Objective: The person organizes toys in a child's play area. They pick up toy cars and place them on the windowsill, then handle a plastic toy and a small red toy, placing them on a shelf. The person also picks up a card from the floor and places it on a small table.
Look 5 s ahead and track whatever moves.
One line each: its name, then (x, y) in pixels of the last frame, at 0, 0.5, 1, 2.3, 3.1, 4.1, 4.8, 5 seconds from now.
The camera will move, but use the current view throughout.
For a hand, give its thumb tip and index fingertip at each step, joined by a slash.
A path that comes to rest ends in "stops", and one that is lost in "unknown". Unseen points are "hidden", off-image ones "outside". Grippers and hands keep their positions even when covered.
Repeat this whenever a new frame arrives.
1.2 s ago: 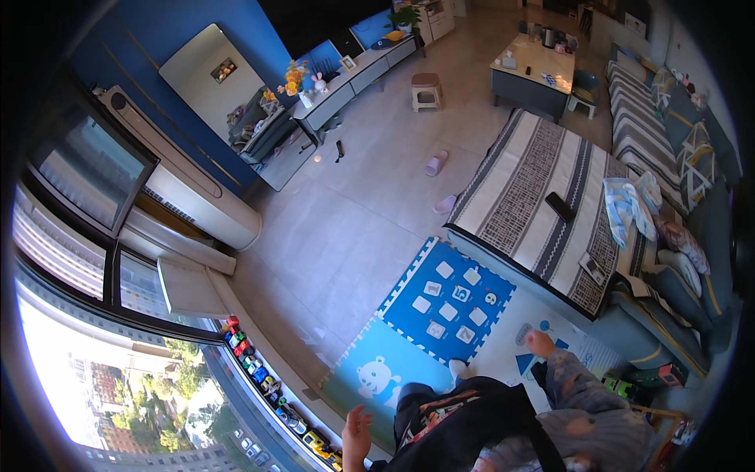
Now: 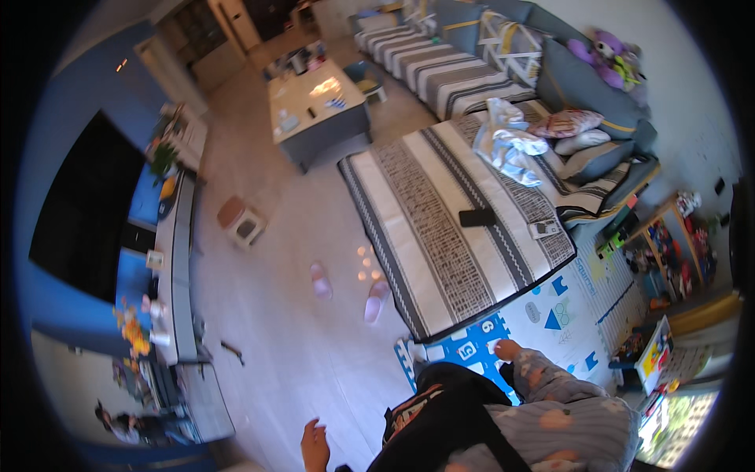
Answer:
left hand: (321, 427)/(320, 419) (331, 330)/(331, 323) (343, 311)/(345, 303) (250, 340)/(254, 337) (234, 338)/(235, 335) (252, 333)/(256, 328) (217, 246)/(223, 246) (221, 201)/(225, 201)
right hand: (493, 349)/(496, 352) (466, 302)/(461, 305) (495, 385)/(498, 383) (114, 161)/(137, 189) (152, 163)/(163, 173) (214, 205)/(216, 211) (259, 173)/(259, 178) (288, 151)/(288, 155)

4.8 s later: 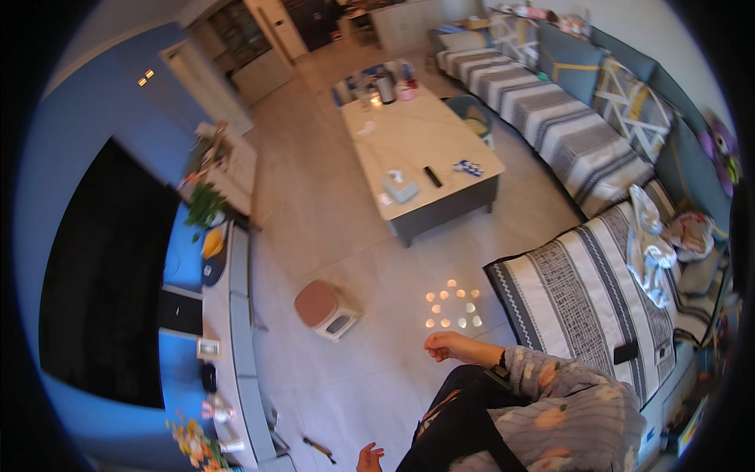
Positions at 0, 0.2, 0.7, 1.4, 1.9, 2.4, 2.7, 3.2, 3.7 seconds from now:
blue and white snake puzzle toy: (468, 169) (468, 169) (468, 169) (468, 169) (460, 149) (431, 111) (435, 124) (463, 177) (488, 338)
left hand: (371, 447)/(374, 438) (364, 384)/(367, 377) (366, 252)/(371, 250) (381, 182)/(382, 189) (409, 158)/(406, 155) (432, 118)/(436, 121) (429, 132)/(441, 133) (455, 183)/(465, 173) (492, 320)/(501, 302)
right hand: (430, 342)/(427, 347) (465, 294)/(462, 298) (468, 252)/(471, 251) (475, 191)/(484, 179) (461, 156)/(469, 149) (433, 119)/(443, 107) (433, 126)/(449, 120) (456, 204)/(460, 185) (464, 368)/(464, 371)

